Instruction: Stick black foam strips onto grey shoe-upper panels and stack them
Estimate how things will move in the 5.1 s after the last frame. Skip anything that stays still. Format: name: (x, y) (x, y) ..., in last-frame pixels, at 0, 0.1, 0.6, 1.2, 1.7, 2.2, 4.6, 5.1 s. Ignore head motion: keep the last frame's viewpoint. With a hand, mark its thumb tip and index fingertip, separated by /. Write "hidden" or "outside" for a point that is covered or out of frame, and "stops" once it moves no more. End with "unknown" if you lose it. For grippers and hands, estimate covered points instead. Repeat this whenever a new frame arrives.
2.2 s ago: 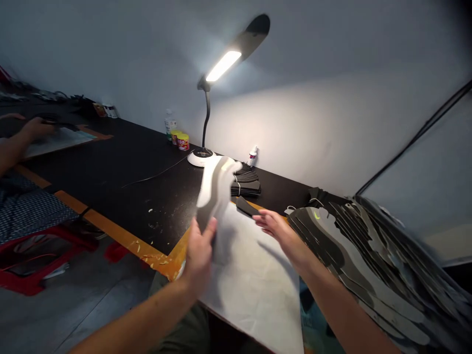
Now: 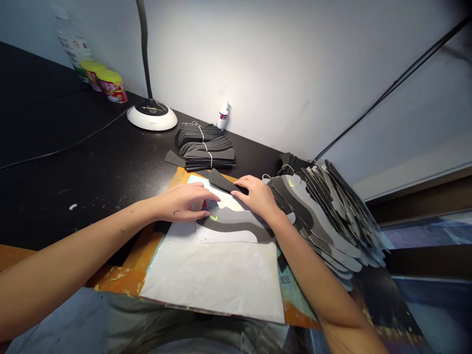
black foam strip: (228, 185) (228, 185) (228, 185) (228, 193) (226, 230) (225, 237) hidden (355, 222)
left hand: (208, 215)/(220, 205) (208, 216)/(220, 206) (210, 211)/(212, 208) (217, 193)/(208, 185) (214, 223)/(217, 217) (208, 231)/(209, 228) unknown
right hand: (233, 191)/(233, 186) (234, 189)/(234, 183) (232, 190)/(233, 185) (232, 203)/(233, 193) (235, 226)/(242, 227) (229, 234)/(231, 236) unknown

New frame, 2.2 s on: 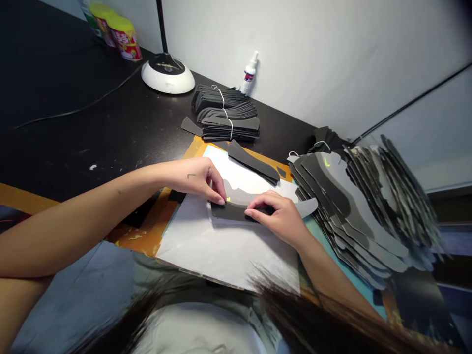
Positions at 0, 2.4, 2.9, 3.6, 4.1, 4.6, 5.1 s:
black foam strip: (242, 212) hidden outside (249, 208) (240, 214) (242, 211) (237, 215)

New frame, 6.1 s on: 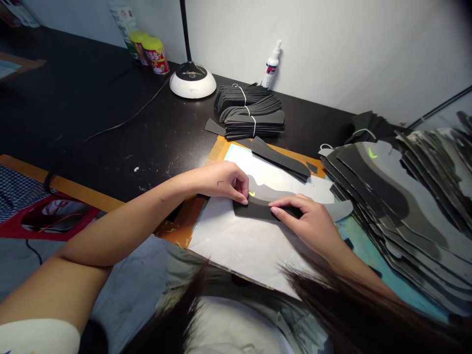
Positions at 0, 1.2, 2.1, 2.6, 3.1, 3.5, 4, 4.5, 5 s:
left hand: (247, 203)/(244, 200) (246, 204)/(241, 199) (238, 192)/(236, 194) (238, 192)/(236, 193) (234, 196)/(242, 210) (240, 208)/(242, 214) (240, 207)/(241, 214) (242, 214)/(243, 216) (242, 214)/(256, 215)

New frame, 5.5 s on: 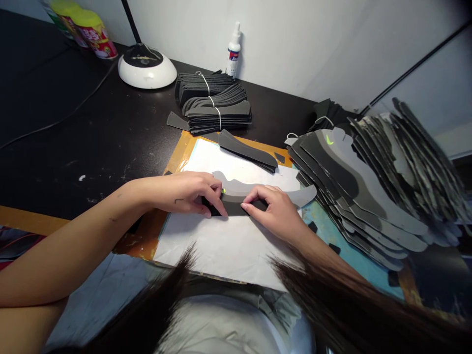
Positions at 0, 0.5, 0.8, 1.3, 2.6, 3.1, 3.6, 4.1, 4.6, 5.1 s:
black foam strip: (237, 208) (236, 209) (245, 209) (248, 207) (250, 205) (249, 205) (249, 203) (250, 202) (255, 204) (256, 205)
left hand: (212, 212)/(227, 219) (224, 213)/(238, 215) (229, 216)/(249, 212) (236, 215)/(250, 204) (230, 209)/(253, 210) stops
right hand: (244, 204)/(247, 207) (244, 205)/(245, 207) (255, 204)/(250, 202) (258, 203)/(258, 205) (258, 204)/(258, 204) (257, 205)/(260, 205) (259, 205)/(260, 207) (258, 205)/(260, 206) (266, 204)/(268, 205) (266, 214)/(272, 212)

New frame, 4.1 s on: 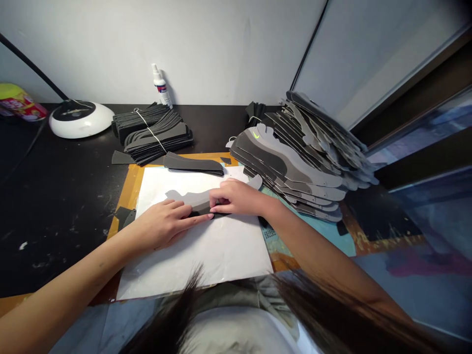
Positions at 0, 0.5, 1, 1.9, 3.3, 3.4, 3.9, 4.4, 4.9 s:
left hand: (187, 223)/(212, 216) (189, 223)/(212, 216) (188, 222)/(212, 215) (152, 187)/(165, 186) (173, 231)/(185, 213) stops
right hand: (213, 210)/(216, 210) (219, 207)/(222, 207) (223, 215)/(227, 212) (213, 220)/(205, 191) (218, 213)/(214, 201) (218, 214)/(213, 202) (219, 210)/(210, 199) (225, 197)/(218, 193) (217, 212)/(209, 204)

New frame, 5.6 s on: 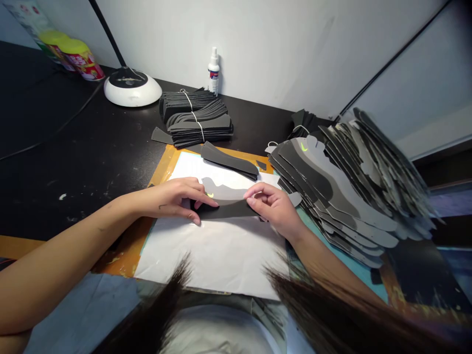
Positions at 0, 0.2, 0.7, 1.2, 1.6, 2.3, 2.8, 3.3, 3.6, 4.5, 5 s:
left hand: (201, 225)/(219, 208) (201, 225)/(220, 208) (203, 215)/(221, 202) (201, 225)/(219, 205) (201, 225)/(219, 203) (199, 225)/(217, 205) (199, 219)/(217, 206) (199, 220)/(216, 207) stops
right hand: (246, 200)/(245, 201) (248, 199)/(247, 200) (252, 195)/(246, 196) (255, 196)/(248, 200) (247, 209)/(238, 196) (249, 212)/(240, 197) (266, 203)/(255, 214) (247, 209)/(268, 223) (249, 205)/(266, 220) unknown

